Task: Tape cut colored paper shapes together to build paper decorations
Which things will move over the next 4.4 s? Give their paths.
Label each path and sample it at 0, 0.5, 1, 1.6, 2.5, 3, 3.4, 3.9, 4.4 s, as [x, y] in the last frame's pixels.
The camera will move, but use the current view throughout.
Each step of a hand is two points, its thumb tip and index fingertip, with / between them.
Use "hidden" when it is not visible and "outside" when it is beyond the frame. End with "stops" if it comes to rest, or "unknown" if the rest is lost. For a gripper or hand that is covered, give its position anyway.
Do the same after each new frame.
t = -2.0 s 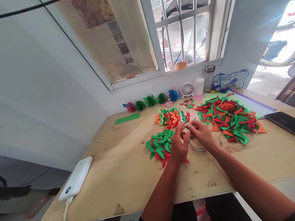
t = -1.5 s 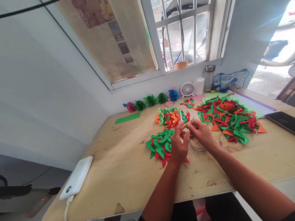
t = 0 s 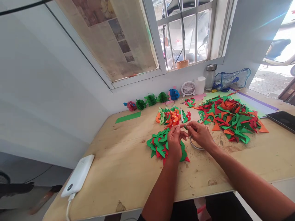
green scalloped paper cutout: [186, 128] [186, 127] [185, 119] [187, 120] [188, 121] [190, 121] [193, 122] [195, 125] [190, 126]
left hand: [180, 127]/[185, 126] [183, 127]/[187, 126] [172, 126]/[176, 121] [172, 126]/[179, 123] [173, 126]/[179, 123] [173, 126]/[178, 123] [177, 127]/[182, 124] [191, 132]/[194, 138] [187, 128]/[189, 124]
right hand: [186, 127]/[186, 130] [188, 127]/[187, 128] [192, 120]/[191, 123] [191, 124]/[191, 120] [195, 119]/[193, 121] [193, 120]/[194, 122] [193, 122]/[191, 122] [196, 125]/[200, 128] [189, 126]/[190, 129]

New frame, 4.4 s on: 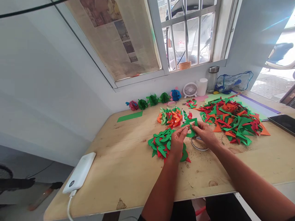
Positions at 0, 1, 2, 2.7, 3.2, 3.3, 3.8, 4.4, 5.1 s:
green scalloped paper cutout: [191, 127] [188, 129] [187, 129] [186, 130] [187, 130] [187, 130] [187, 129] [189, 129] [187, 136]
left hand: [189, 129]/[190, 125] [186, 129]/[186, 127] [186, 130]/[187, 130] [185, 131]/[187, 133] [185, 131]/[187, 132] [185, 131]/[187, 132] [184, 130]/[185, 130] [187, 131]/[189, 130] [186, 131]/[187, 127]
right hand: [191, 126]/[192, 130] [187, 127]/[189, 130] [189, 128]/[188, 129] [189, 129]/[188, 130] [190, 129]/[189, 130] [190, 129]/[189, 130] [193, 125]/[191, 125] [192, 125]/[191, 121] [189, 130]/[186, 122]

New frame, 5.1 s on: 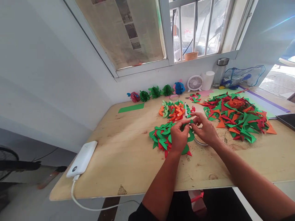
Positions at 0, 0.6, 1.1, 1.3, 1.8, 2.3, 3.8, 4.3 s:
right hand: [192, 125]/[190, 116] [190, 124]/[189, 117] [191, 124]/[190, 116] [192, 123]/[192, 115] [192, 123]/[190, 116] [193, 124]/[189, 116] [192, 123]/[185, 118] [192, 124]/[184, 120]

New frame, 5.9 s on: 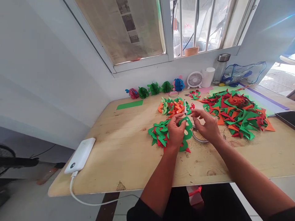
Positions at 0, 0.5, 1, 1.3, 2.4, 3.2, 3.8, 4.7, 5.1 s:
green scalloped paper cutout: [188, 128] [189, 127] [190, 127] [189, 127] [192, 123] [185, 116] [186, 114] [188, 116] [189, 118]
left hand: [186, 121]/[184, 115] [188, 123]/[187, 116] [188, 124]/[188, 116] [188, 124]/[189, 116] [195, 128]/[193, 129] [185, 122]/[184, 123] [187, 122]/[186, 124] [186, 124]/[187, 126] [187, 125]/[189, 126]
right hand: [194, 119]/[190, 112] [191, 121]/[188, 112] [192, 121]/[188, 112] [192, 122]/[188, 112] [197, 115]/[197, 108] [189, 122]/[188, 124] [190, 122]/[188, 125] [192, 125]/[191, 126] [192, 123]/[192, 125]

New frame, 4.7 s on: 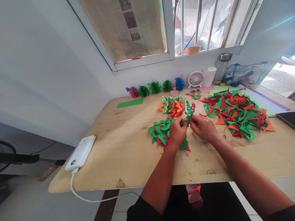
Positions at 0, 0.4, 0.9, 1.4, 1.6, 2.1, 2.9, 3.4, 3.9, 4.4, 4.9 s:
green scalloped paper cutout: [189, 115] [189, 117] [189, 118] [187, 114] [187, 113] [188, 113] [190, 113] [190, 114] [194, 121] [197, 122] [182, 109]
left hand: [186, 123]/[188, 125] [187, 124]/[190, 125] [189, 124]/[191, 124] [187, 123]/[188, 124] [188, 120]/[186, 122] [191, 120]/[188, 124] [190, 119]/[189, 117] [190, 120]/[188, 120] [197, 125]/[195, 128] [196, 124]/[195, 128] [186, 110]/[183, 112]
right hand: [192, 124]/[191, 125] [192, 122]/[192, 125] [192, 122]/[192, 125] [192, 121]/[191, 123] [193, 119]/[192, 121] [190, 120]/[192, 121] [192, 119]/[194, 121] [192, 120]/[192, 122] [195, 114]/[194, 119] [198, 112]/[196, 118] [204, 108]/[199, 112]

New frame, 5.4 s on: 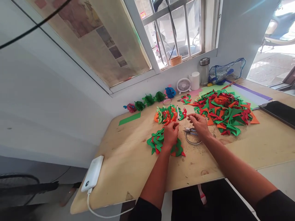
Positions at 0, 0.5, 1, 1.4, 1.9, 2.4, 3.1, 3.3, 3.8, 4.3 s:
green wavy paper cutout: hidden hidden hidden hidden hidden [158, 135] [160, 130] [176, 121] [177, 128] [175, 133]
left hand: [178, 127]/[180, 125] [186, 129]/[188, 129] [185, 128]/[188, 127] [185, 131]/[191, 123] [185, 130]/[188, 121] [160, 136]/[155, 124] [159, 133]/[157, 121] [170, 131]/[170, 118] [173, 125]/[163, 116] [173, 126]/[163, 117]
right hand: [190, 116]/[188, 118] [191, 124]/[189, 125] [192, 125]/[191, 125] [193, 125]/[191, 125] [192, 125]/[190, 125] [188, 125]/[187, 125] [183, 124]/[183, 126] [180, 123]/[181, 128] [175, 128]/[179, 132] [172, 132]/[177, 136]

